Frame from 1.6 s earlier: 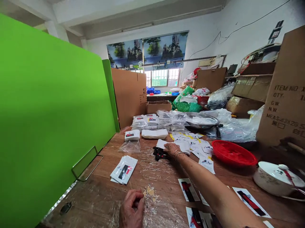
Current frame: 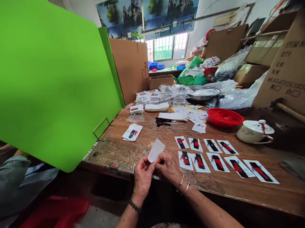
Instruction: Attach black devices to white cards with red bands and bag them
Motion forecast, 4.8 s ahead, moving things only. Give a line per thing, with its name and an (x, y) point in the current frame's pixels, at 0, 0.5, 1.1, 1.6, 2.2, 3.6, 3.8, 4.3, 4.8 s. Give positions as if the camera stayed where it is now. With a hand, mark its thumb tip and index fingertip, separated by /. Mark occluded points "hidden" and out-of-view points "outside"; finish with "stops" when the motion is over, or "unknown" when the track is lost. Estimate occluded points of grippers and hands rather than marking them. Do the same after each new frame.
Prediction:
white and clear plastic bag: (156, 151) (155, 152) (154, 154) (148, 161) (159, 149) (170, 140) stops
left hand: (156, 162)/(153, 161) (153, 162)/(153, 163) (158, 166)/(157, 171) (152, 152)/(154, 152) (163, 142)/(164, 143) (175, 134)/(177, 135) stops
right hand: (155, 164)/(159, 167) (155, 161)/(156, 167) (160, 156)/(157, 154) (156, 159)/(156, 149) (185, 136)/(181, 135) (184, 135)/(183, 136) (184, 136)/(182, 135) (183, 135)/(181, 136) (180, 138)/(177, 134)

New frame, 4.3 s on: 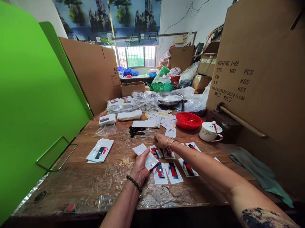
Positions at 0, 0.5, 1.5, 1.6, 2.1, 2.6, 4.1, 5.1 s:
white and clear plastic bag: (145, 156) (146, 157) (122, 166) (119, 167) (115, 170) (119, 170) (132, 178) (100, 157)
white card with black device and red band: (156, 152) (157, 152) (144, 174) (142, 171) (134, 172) (133, 172) (132, 178) (101, 157)
right hand: (158, 147)/(156, 148) (155, 151)/(153, 147) (143, 175)/(146, 171) (142, 175)/(145, 171) (133, 180)/(138, 175) (133, 179)/(134, 172) (129, 177)/(135, 177) (139, 139)/(137, 139)

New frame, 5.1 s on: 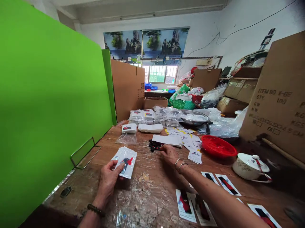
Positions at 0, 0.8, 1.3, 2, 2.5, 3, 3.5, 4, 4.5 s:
white and clear plastic bag: (161, 139) (161, 138) (147, 180) (148, 197) (152, 204) (148, 205) (149, 199) (146, 201) (137, 218)
left hand: (127, 163)/(123, 164) (123, 154)/(121, 152) (147, 173)/(144, 166) (151, 208)/(144, 203) (148, 212)/(146, 213) (142, 217)/(142, 227) (146, 211)/(148, 220) (147, 212)/(149, 225) (143, 200)/(146, 196)
right hand: (162, 152)/(159, 152) (165, 141)/(165, 142) (154, 173)/(155, 172) (154, 208)/(158, 213) (149, 219)/(153, 223) (152, 215)/(148, 222) (154, 208)/(151, 216) (156, 206)/(151, 208) (150, 214)/(149, 216)

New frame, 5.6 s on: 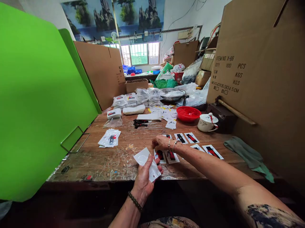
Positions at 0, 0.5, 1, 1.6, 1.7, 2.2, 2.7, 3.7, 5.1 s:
white and clear plastic bag: (147, 164) (149, 165) (149, 165) (149, 166) (150, 166) (149, 166) (150, 166) (121, 163) (119, 163)
white card with black device and red band: (160, 156) (160, 156) (160, 156) (160, 156) (160, 156) (160, 156) (160, 155) (141, 165) (122, 163)
left hand: (152, 155)/(154, 157) (152, 156)/(155, 158) (153, 157)/(155, 158) (155, 157)/(155, 159) (154, 157)/(155, 159) (155, 157)/(155, 159) (156, 157)/(156, 159) (121, 153)/(125, 153) (121, 154)/(125, 154)

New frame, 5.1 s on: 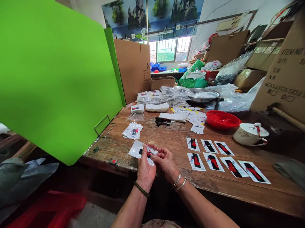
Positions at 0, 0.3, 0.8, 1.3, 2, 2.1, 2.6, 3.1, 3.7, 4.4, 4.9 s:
white and clear plastic bag: (142, 152) (143, 155) (144, 154) (146, 153) (132, 131) (131, 128) (137, 130) (134, 128) stops
white card with black device and red band: (145, 153) (146, 155) (143, 153) (146, 153) (132, 131) (131, 128) (137, 131) (134, 128) stops
white and clear plastic bag: hidden hidden hidden hidden (163, 114) (163, 114) (163, 114) (163, 113) (163, 113) (150, 134) (164, 133)
left hand: (145, 144)/(149, 146) (147, 147)/(150, 146) (145, 148)/(148, 146) (143, 150)/(143, 149) (131, 133)/(127, 133) (130, 129)/(126, 129) (138, 133)/(131, 126) (137, 132)/(131, 125) unknown
right hand: (150, 157)/(157, 153) (149, 155)/(150, 152) (150, 154)/(149, 151) (151, 149)/(152, 150) (153, 131)/(152, 131) (160, 126)/(157, 125) (168, 121)/(168, 119) (167, 118)/(169, 119) (169, 117)/(169, 118) (156, 138)/(158, 139) (260, 154)/(253, 150)

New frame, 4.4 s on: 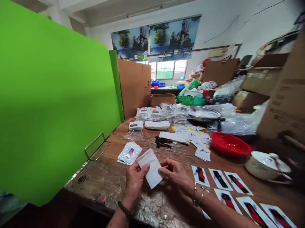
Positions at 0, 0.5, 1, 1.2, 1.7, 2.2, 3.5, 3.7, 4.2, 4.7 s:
white and clear plastic bag: (151, 168) (168, 167) (179, 179) (181, 180) (169, 169) (169, 164) (163, 190) (164, 191) (167, 186) (166, 196)
white and clear plastic bag: hidden hidden hidden hidden hidden (170, 163) (175, 170) stops
left hand: (150, 164)/(148, 160) (160, 168)/(155, 175) (165, 174)/(168, 178) (167, 174)/(170, 178) (162, 164)/(169, 165) (158, 163)/(163, 163) (162, 198)/(158, 194) (160, 199)/(157, 196) (156, 198)/(156, 201) (162, 194)/(163, 188)
right hand: (157, 169)/(159, 168) (292, 202)/(280, 192) unknown

